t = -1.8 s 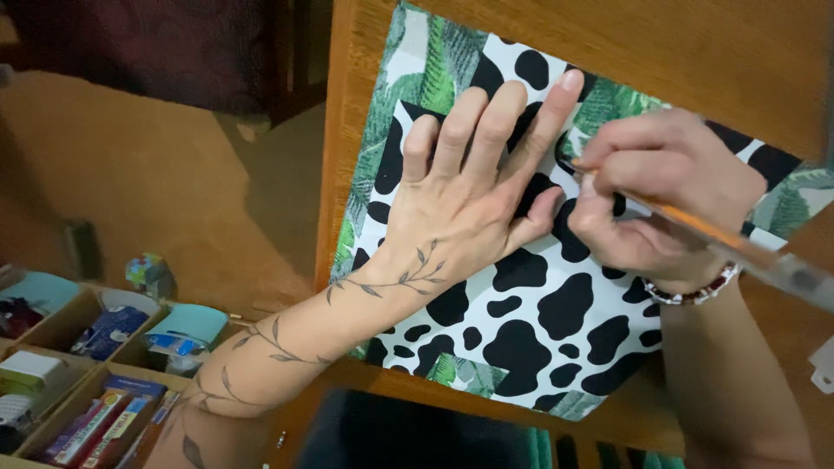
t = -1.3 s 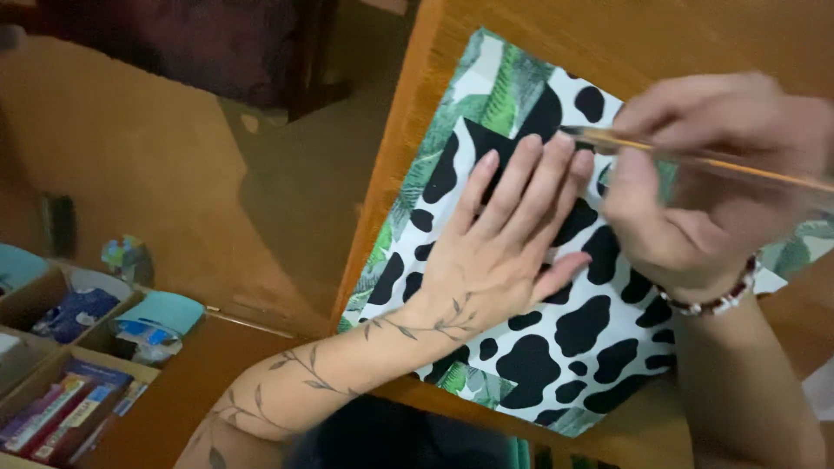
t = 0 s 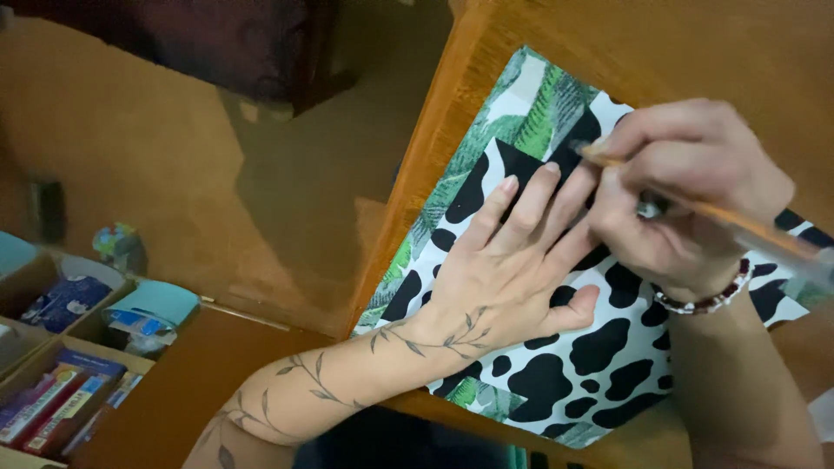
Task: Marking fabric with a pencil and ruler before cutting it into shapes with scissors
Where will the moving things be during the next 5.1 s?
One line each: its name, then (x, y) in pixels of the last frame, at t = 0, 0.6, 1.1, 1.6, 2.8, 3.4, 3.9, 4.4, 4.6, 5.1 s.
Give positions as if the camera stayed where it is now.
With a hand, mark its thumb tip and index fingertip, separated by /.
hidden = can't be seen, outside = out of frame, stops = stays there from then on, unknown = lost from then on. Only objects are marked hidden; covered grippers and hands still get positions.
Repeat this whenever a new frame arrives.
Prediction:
orange pen with clear cap: (723, 216) (737, 189) (707, 259) (672, 269) (699, 241) (635, 247) (625, 257) (617, 222) (614, 210) (558, 187)
left hand: (600, 282)/(603, 193) (603, 282)/(612, 190) (578, 283)/(574, 201) (554, 284)/(557, 202) (549, 280)/(562, 199) (547, 293)/(552, 203) (549, 291)/(551, 198) (561, 297)/(560, 202) (574, 314)/(563, 204) (583, 319)/(555, 207)
right hand: (608, 158)/(620, 177) (638, 127)/(644, 158) (581, 199)/(602, 213) (557, 191)/(578, 205) (596, 215)/(611, 198) (535, 179)/(544, 193) (528, 189)/(537, 196) (730, 217)/(695, 175) (549, 300)/(602, 226) (521, 311)/(585, 186)

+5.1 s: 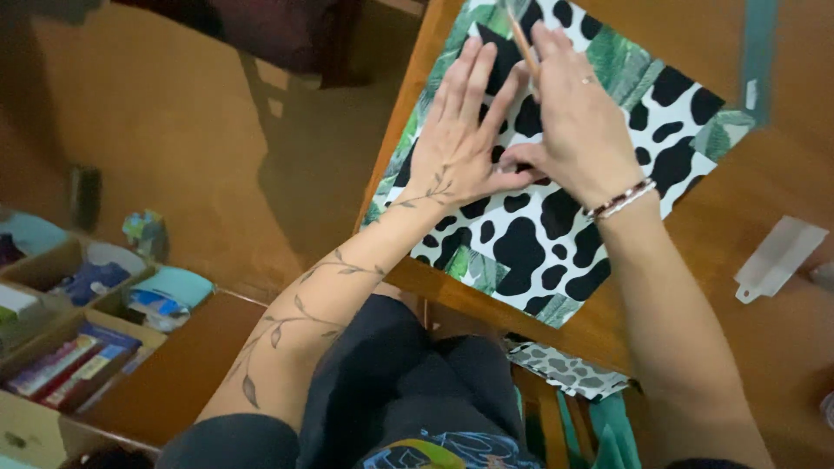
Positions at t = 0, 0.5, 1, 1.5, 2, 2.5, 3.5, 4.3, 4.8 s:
orange pen with clear cap: (521, 42) (546, 21) (508, 116) (563, 10) (545, 47) (543, 56) (533, 59) (547, 28) (432, 231)
left hand: (550, 173)/(522, 67) (519, 190)/(498, 120) (505, 184)/(477, 147) (511, 182)/(496, 109) (523, 131)/(503, 64) (520, 131)/(503, 63) (524, 140)/(504, 72) (458, 220)/(460, 178) (465, 223)/(454, 196)
right hand: (502, 163)/(537, 33) (498, 144)/(528, 20) (444, 107)/(454, 104) (527, 16)/(547, 9) (495, 25)/(500, 26) (490, 35)/(486, 43) (481, 47)/(480, 50) (514, 16)/(518, 14) (386, 219)/(397, 215)

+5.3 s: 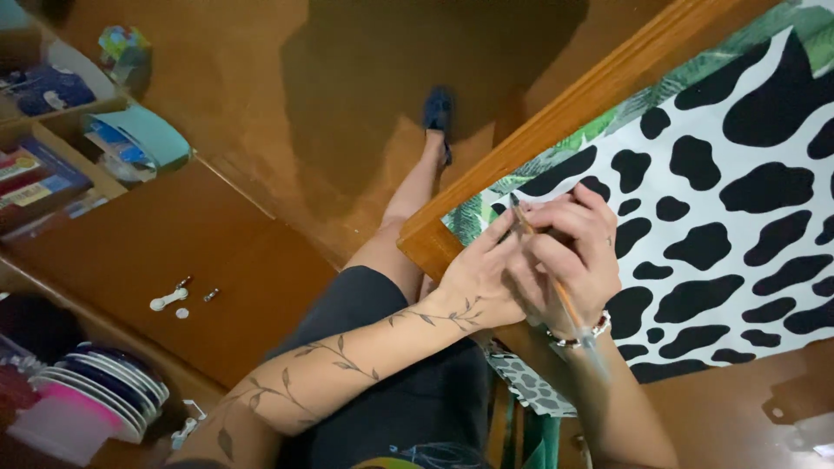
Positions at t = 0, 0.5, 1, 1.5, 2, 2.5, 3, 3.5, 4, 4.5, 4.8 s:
orange pen with clear cap: (559, 285) (557, 287) (571, 291) (663, 328) (633, 390) (562, 331) (428, 386) (362, 293) (396, 261) (401, 235) (405, 218)
left hand: (566, 269)/(566, 229) (571, 270)/(572, 241) (573, 269)/(566, 246) (572, 278)/(596, 233) (579, 253)/(633, 230) (538, 209)/(536, 258) (465, 177)/(505, 262) (455, 174)/(503, 259) (450, 175)/(494, 251) (457, 144)/(501, 228) (456, 142)/(499, 231)
right hand: (504, 249)/(522, 244) (501, 247)/(521, 236) (511, 241)/(536, 233) (597, 264)/(611, 267) (614, 349)/(635, 341) (600, 334)/(606, 332) (457, 368)/(447, 373) (416, 272)/(412, 274) (440, 235)/(446, 245) (446, 200)/(442, 202) (451, 188)/(453, 191)

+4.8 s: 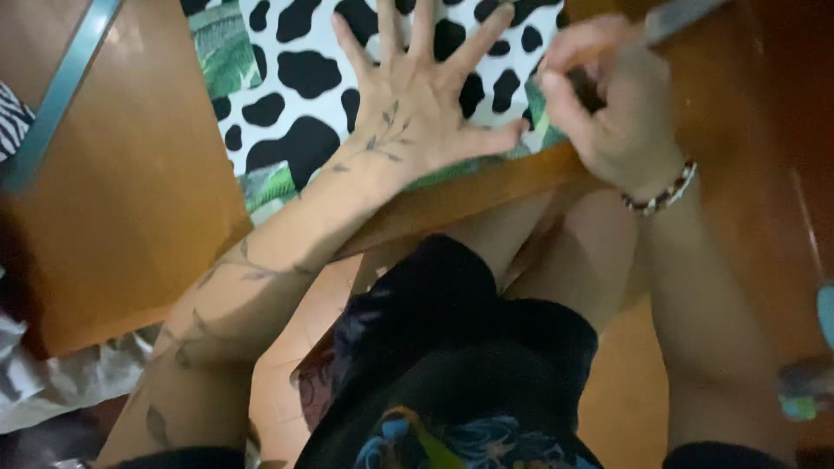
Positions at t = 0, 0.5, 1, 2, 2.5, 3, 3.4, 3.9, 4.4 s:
orange pen with clear cap: (625, 39) (643, 45) (651, 52) hidden hidden hidden (708, 21) (684, 52) outside
right hand: (551, 72)/(550, 67) (551, 93)/(563, 83) (563, 90)/(575, 86) unknown

